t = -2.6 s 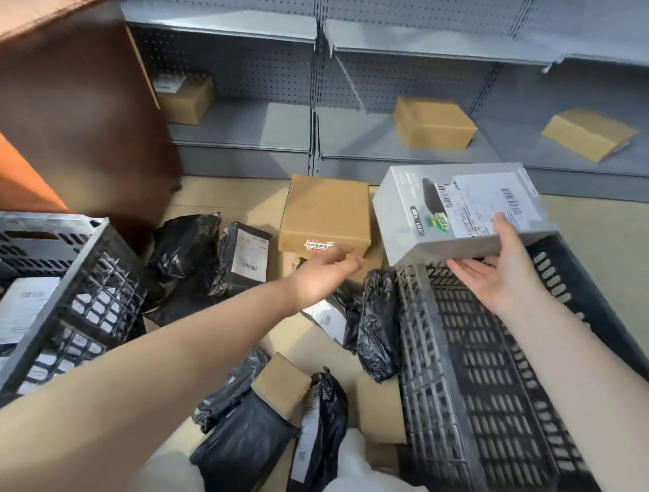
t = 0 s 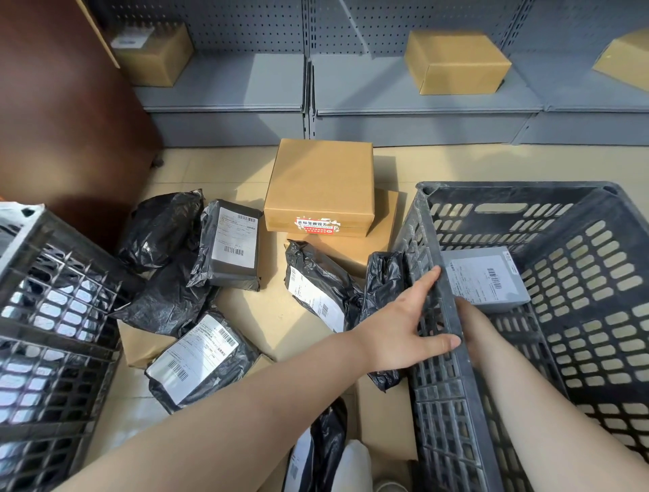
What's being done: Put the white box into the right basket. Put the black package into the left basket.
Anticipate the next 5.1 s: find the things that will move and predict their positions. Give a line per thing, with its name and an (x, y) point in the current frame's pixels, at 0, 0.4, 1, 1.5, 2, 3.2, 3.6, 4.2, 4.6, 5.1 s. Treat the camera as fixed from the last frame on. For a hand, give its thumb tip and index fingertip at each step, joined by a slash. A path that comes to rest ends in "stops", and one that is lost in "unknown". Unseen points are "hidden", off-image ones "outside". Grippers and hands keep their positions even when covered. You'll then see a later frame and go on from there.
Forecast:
black package with white label: (320, 287) (320, 287) (320, 287) (298, 284) (306, 293) (207, 258) (84, 241) outside outside outside
left hand: (457, 340)/(439, 266) (419, 314)/(412, 258) (244, 289)/(237, 252) (211, 337)/(210, 306) (217, 344)/(219, 315) (174, 271)/(188, 272) (65, 260)/(70, 246) outside outside outside
right hand: (451, 296)/(438, 304) (501, 257)/(493, 259) (361, 219)/(362, 209) (304, 312)/(315, 295) (323, 310)/(336, 280) (254, 257)/(251, 254) (135, 247)/(131, 240) outside outside outside

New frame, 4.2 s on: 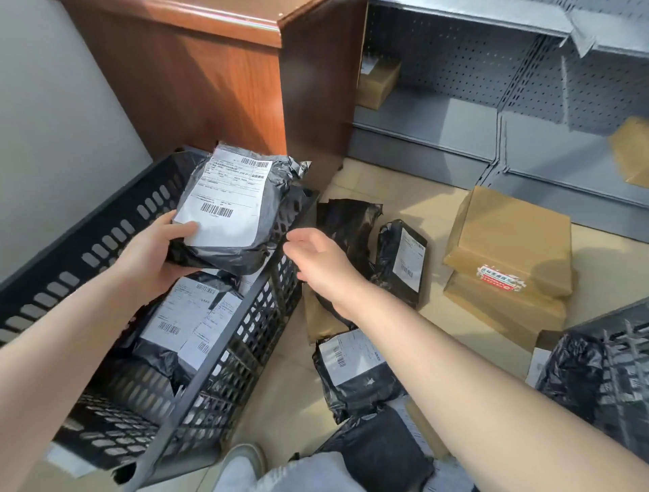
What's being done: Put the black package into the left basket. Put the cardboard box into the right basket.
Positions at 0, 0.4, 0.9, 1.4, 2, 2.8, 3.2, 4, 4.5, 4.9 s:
black package with white label: (233, 208) (205, 252) (243, 254) (246, 259) (254, 249) (263, 248) stops
left hand: (197, 228)/(199, 210) (176, 267)/(182, 255) (218, 270)/(218, 267) (234, 288)/(229, 286) (253, 283)/(237, 254) (254, 280)/(250, 256) (259, 226)/(259, 216) (407, 232)/(401, 219) (487, 263)/(465, 251) (479, 265)/(452, 241)
right hand: (288, 241)/(286, 233) (253, 282)/(258, 258) (252, 284)/(260, 259) (251, 286)/(258, 260) (251, 286)/(257, 259) (251, 287)/(257, 261) (265, 282)/(275, 246) (522, 289)/(537, 288) (565, 289)/(596, 290) (554, 289)/(576, 288)

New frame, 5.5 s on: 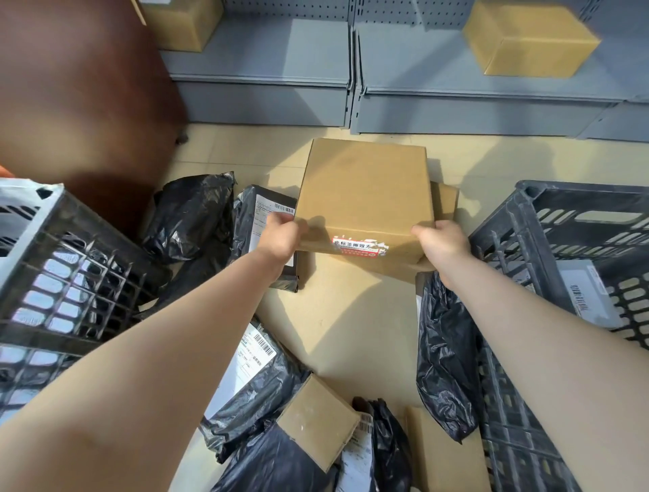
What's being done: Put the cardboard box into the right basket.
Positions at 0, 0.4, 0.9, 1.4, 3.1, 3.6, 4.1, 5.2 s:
cardboard box with red and white sticker: (365, 198) (355, 193) (335, 213) (330, 243) outside outside outside (615, 449)
left hand: (301, 224)/(294, 218) (275, 186)/(277, 184) (208, 181)/(244, 175) (240, 214)/(261, 182) outside (634, 399)/(614, 390) (637, 414)/(618, 375) (632, 424)/(628, 396)
right hand: (416, 224)/(425, 225) (427, 180)/(428, 174) (452, 181)/(427, 197) (420, 242)/(423, 217) outside unknown

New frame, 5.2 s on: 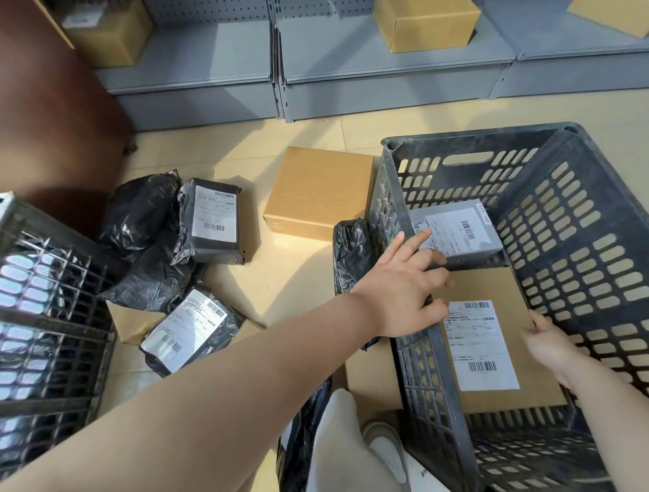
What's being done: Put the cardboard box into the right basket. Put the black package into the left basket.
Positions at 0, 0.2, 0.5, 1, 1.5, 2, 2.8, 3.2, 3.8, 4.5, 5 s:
cardboard box with red and white sticker: (492, 340) (494, 340) (490, 340) (486, 324) (482, 327) (459, 310) stops
black package with white label: (353, 264) (353, 264) (353, 264) (353, 264) (353, 264) (353, 264) (350, 282) (355, 282) (331, 267) (230, 232) (183, 241)
left hand: (442, 296)/(450, 281) (444, 294)/(449, 281) (447, 296)/(445, 278) (445, 297)/(443, 280) (431, 299)/(433, 248) (256, 255)/(259, 211) (187, 295)/(191, 262) (188, 304)/(191, 275) (187, 303)/(190, 274) (192, 253)/(211, 263) (162, 247)/(186, 256)
right hand: (522, 331)/(513, 314) (513, 332)/(533, 321) (508, 353)/(532, 366) (517, 342)/(529, 354) (496, 280)/(530, 287) (412, 157)/(440, 159) (334, 285)/(364, 264) (369, 290)/(375, 284) (356, 246)/(355, 253) (280, 229)/(288, 228) (249, 238)/(241, 240)

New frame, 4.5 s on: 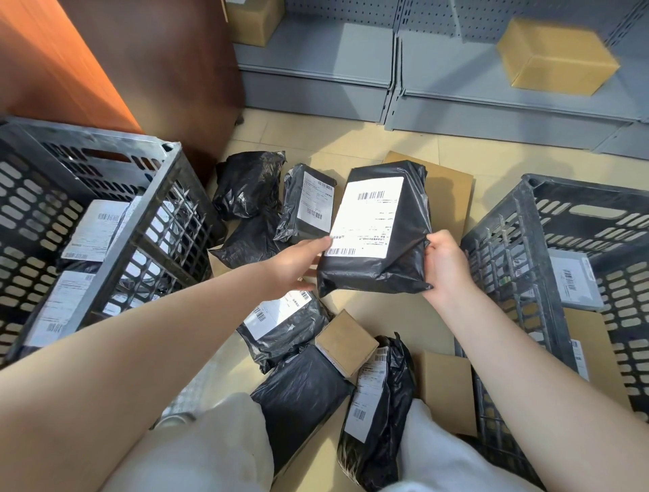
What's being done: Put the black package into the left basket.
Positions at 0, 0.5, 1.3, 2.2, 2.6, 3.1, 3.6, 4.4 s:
black package with white label: (377, 228) (342, 227) (246, 269) (134, 154) (23, 207) (36, 233) (87, 236) (91, 234)
left hand: (329, 238)/(332, 250) (318, 226)/(325, 239) (226, 241)/(250, 210) (105, 177)/(131, 170) outside/(15, 223) (2, 231)/(8, 219) (55, 239)/(57, 231) (63, 252)/(45, 274)
right hand: (417, 236)/(415, 236) (386, 237)/(370, 236) (263, 269)/(271, 243) (125, 145)/(153, 180) (51, 211)/(97, 198) (91, 262)/(119, 241) (102, 257)/(120, 241) (105, 258)/(120, 241)

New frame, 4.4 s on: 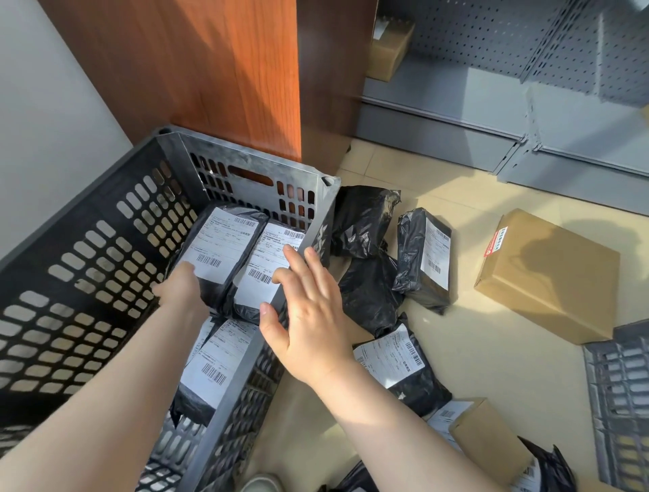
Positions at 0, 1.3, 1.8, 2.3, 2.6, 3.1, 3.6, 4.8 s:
black package with white label: (542, 469) (542, 469) (542, 469) outside outside outside (622, 421) (525, 331)
left hand: (189, 268)/(163, 286) (369, 233)/(376, 198) (399, 378)/(393, 349) (399, 395)/(397, 376) (406, 394)/(406, 380) (419, 388)/(423, 375) (455, 390)/(457, 360) (471, 347)/(456, 329)
right hand: (267, 301)/(275, 280) (506, 277)/(521, 247) (546, 424)/(540, 385) (535, 470)/(540, 465) (541, 483)/(546, 469) (584, 447)/(572, 439) (589, 366)/(607, 370) (565, 314)/(569, 306)

